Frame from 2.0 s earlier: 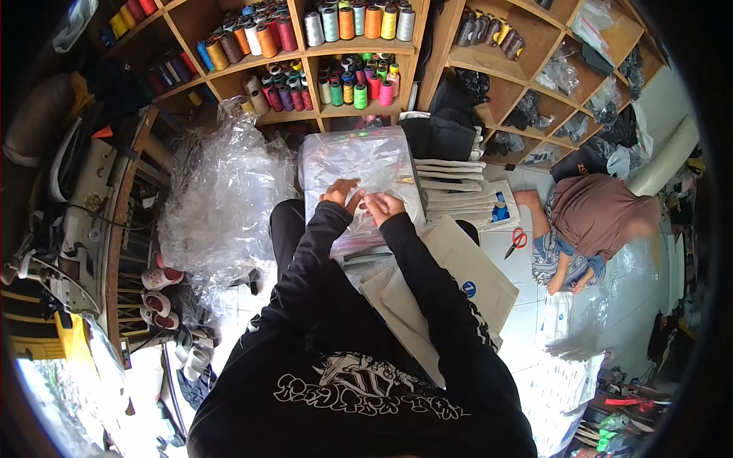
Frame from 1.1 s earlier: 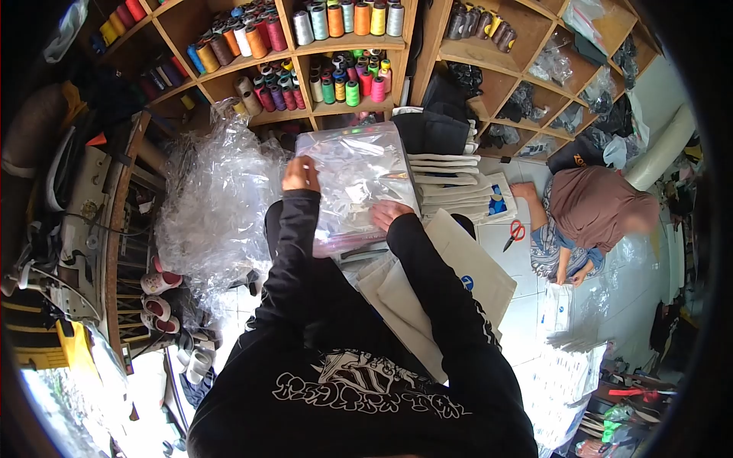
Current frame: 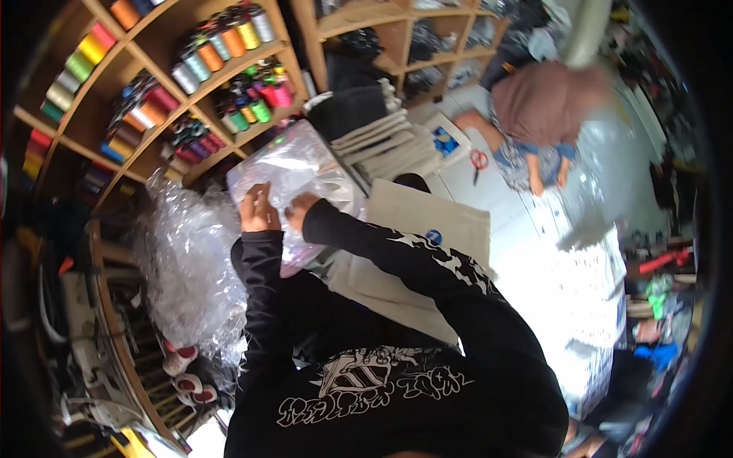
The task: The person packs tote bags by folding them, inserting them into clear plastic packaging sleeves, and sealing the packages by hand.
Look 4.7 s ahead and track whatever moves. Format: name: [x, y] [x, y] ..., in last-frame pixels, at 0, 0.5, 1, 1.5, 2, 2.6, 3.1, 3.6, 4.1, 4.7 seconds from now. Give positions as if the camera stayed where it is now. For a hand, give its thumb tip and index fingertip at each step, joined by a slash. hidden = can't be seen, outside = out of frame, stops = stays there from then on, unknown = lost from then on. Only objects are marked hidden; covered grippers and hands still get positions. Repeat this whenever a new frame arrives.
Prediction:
cream tote bag with blue print: [426, 235] [421, 247] [420, 247] [418, 239] [420, 237] [427, 291] [421, 311] [424, 306] [409, 267] [361, 210]
clear plastic sleeve: [292, 185] [298, 190] [298, 191] [294, 191] [294, 191] [295, 191] [294, 191] [292, 193] [286, 193] [268, 195]
left hand: [264, 207]/[270, 184] [287, 223]/[291, 221] [284, 225]/[292, 220] [281, 224]/[289, 204] unknown
right hand: [293, 219]/[295, 215] [436, 237]/[443, 191] [434, 312]/[418, 267] [424, 285]/[411, 264] [462, 268]/[437, 243] [460, 284]/[446, 272] [444, 315]/[430, 300] [446, 326]/[436, 298] [445, 281]/[423, 255] [374, 206]/[365, 181]

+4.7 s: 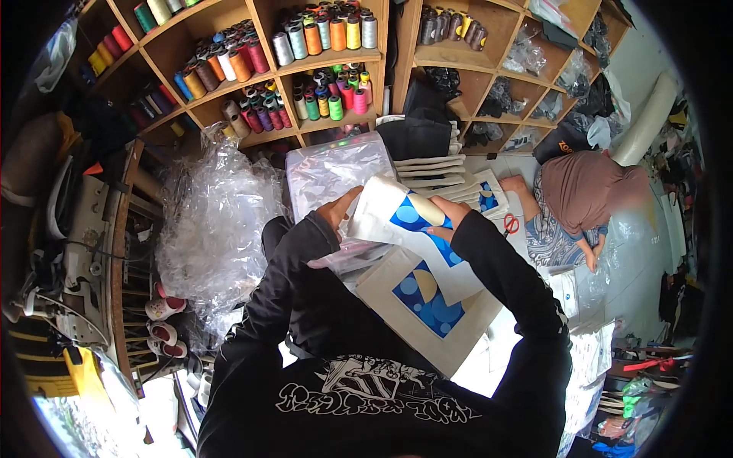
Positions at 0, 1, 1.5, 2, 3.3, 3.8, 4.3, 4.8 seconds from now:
cream tote bag with blue print: [418, 229] [401, 202] [398, 206] [396, 206] [413, 247] [422, 252] [449, 259] [443, 260]
clear plastic sleeve: [341, 185] [366, 169] [371, 136] [330, 163] [336, 202] [332, 200] [339, 200] [340, 202]
left hand: [348, 231]/[361, 183] [378, 230]/[405, 217] [363, 197]/[322, 169] [352, 181]/[347, 179] [311, 253]/[303, 244] [330, 247]/[315, 228] [337, 259]/[330, 243] [339, 259]/[329, 239]
right hand: [429, 230]/[428, 206] [416, 217]/[424, 202] [415, 207]/[427, 191] [409, 205]/[420, 191] [428, 237]/[420, 217] [435, 239]/[429, 219] [464, 250]/[457, 233] [458, 251]/[450, 235]

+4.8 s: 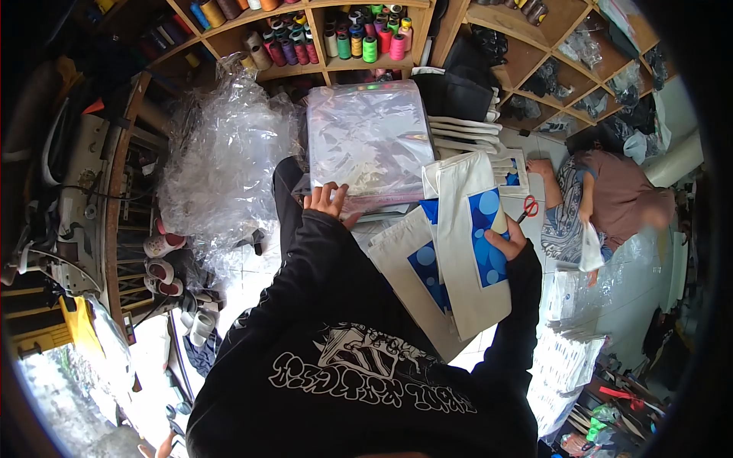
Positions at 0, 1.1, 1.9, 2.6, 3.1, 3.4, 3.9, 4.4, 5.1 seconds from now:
cream tote bag with blue print: [470, 238] [445, 243] [404, 238] [411, 251] [423, 288] [455, 232] [459, 208] [444, 183] [430, 190]
clear plastic sleeve: [364, 151] [366, 152] [378, 167] [383, 176] [380, 162] [377, 148] [392, 144] [397, 117] [376, 73]
left hand: [354, 213]/[346, 191] [337, 193]/[335, 190] [328, 183]/[326, 181] [332, 167]/[347, 137] [332, 161]/[353, 116] [355, 179]/[390, 131] [385, 186]/[423, 143] [407, 218]/[446, 195] [367, 162]/[326, 110]
right hand: [488, 234]/[482, 213] [470, 244]/[467, 218] [412, 248]/[395, 226] [418, 258]/[398, 244] [475, 297]/[463, 268] [487, 246]/[489, 207] [481, 217]/[490, 194] [464, 192]/[478, 171] [457, 195]/[465, 169]

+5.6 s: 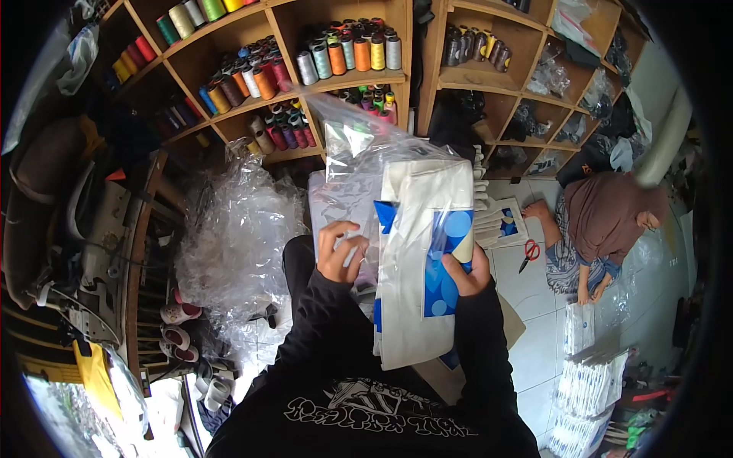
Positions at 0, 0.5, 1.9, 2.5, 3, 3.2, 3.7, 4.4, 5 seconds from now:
cream tote bag with blue print: [421, 258] [392, 247] [437, 316] [439, 318] [440, 315] [439, 314] [452, 313] [452, 316] [439, 319]
clear plastic sleeve: [384, 183] [354, 213] [424, 257] [446, 258] [457, 264] [456, 265] [470, 260] [472, 257] [456, 268]
left hand: [363, 249]/[361, 242] [315, 270]/[325, 215] [414, 268]/[427, 251] [410, 258]/[417, 243] [390, 267]/[394, 252] [386, 267]/[389, 252] [405, 279]/[400, 255] [397, 267]/[398, 255] [389, 266]/[397, 253]
right hand: [445, 259]/[449, 235] [410, 285]/[427, 260] [505, 307]/[506, 303] [498, 328]/[502, 326] [506, 338]/[520, 311] [510, 334]/[521, 317] [536, 330]/[528, 330] [502, 345]/[513, 351] [479, 352]/[488, 356]

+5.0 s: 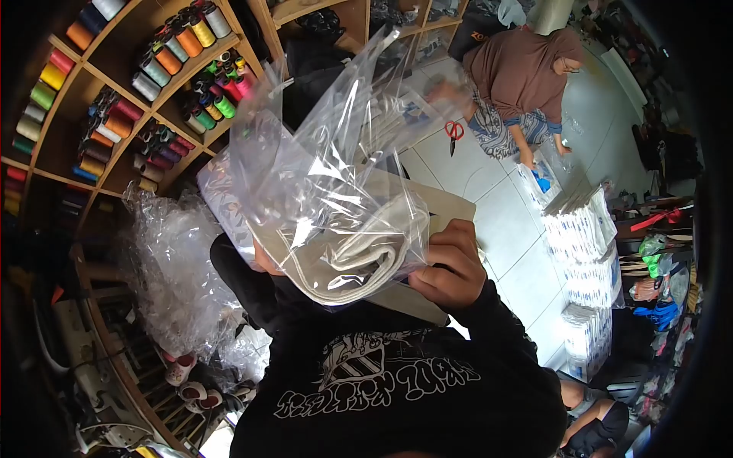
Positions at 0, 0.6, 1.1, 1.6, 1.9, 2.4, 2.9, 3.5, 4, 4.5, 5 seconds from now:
cream tote bag with blue print: [349, 252] [341, 248] [287, 221] [260, 262] [254, 286] [254, 288] [247, 285] [268, 274] [239, 306] [243, 301] [244, 300]
clear plastic sleeve: [338, 189] [317, 183] [244, 176] [249, 242] [235, 262] [233, 265] [226, 257] [244, 235] [208, 267] [214, 261] [217, 268]
left hand: [278, 224]/[280, 206] [273, 211]/[279, 194] [226, 210]/[231, 192] [214, 273]/[210, 262] [212, 305]/[204, 293] [206, 314]/[201, 299] [209, 309]/[193, 289] [182, 310]/[178, 303] [200, 338]/[189, 333] [192, 328]/[190, 325] [206, 340]/[205, 339]
right hand: [412, 267]/[420, 269] [413, 281]/[417, 253] [331, 186]/[333, 170] [279, 194]/[278, 195] [276, 219]/[270, 224] [280, 214]/[275, 216] [282, 212]/[276, 209] [311, 198]/[304, 195] [271, 232]/[273, 226] [289, 240]/[287, 233] [290, 245]/[288, 240]

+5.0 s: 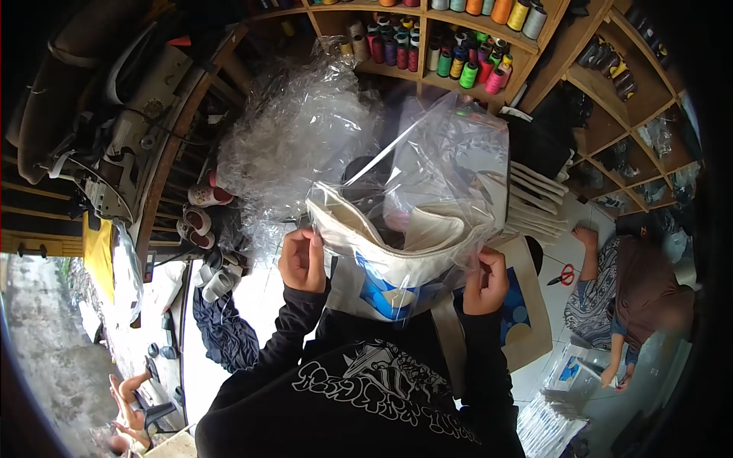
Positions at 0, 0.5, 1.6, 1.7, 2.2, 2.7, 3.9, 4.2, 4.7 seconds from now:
cream tote bag with blue print: [395, 254] [390, 262] [388, 257] [389, 257] [383, 248] [380, 235] [466, 186] [483, 165] [479, 164]
clear plastic sleeve: [403, 206] [395, 200] [377, 199] [377, 199] [374, 212] [382, 210] [463, 199] [475, 185] [473, 181]
left hand: [315, 239]/[313, 237] [324, 264]/[322, 262] [312, 268]/[314, 246] [312, 270]/[314, 246] [311, 273]/[316, 260] [320, 266]/[312, 247] [386, 166]/[398, 161] [395, 164]/[402, 162] [397, 134]/[396, 129]
right hand: [472, 260]/[476, 255] [464, 276]/[469, 273] [483, 246]/[484, 247] [481, 247]/[482, 248] [457, 264]/[458, 261] [447, 278]/[448, 267] [538, 212]/[543, 196] [547, 199]/[549, 189] [547, 198]/[552, 195]

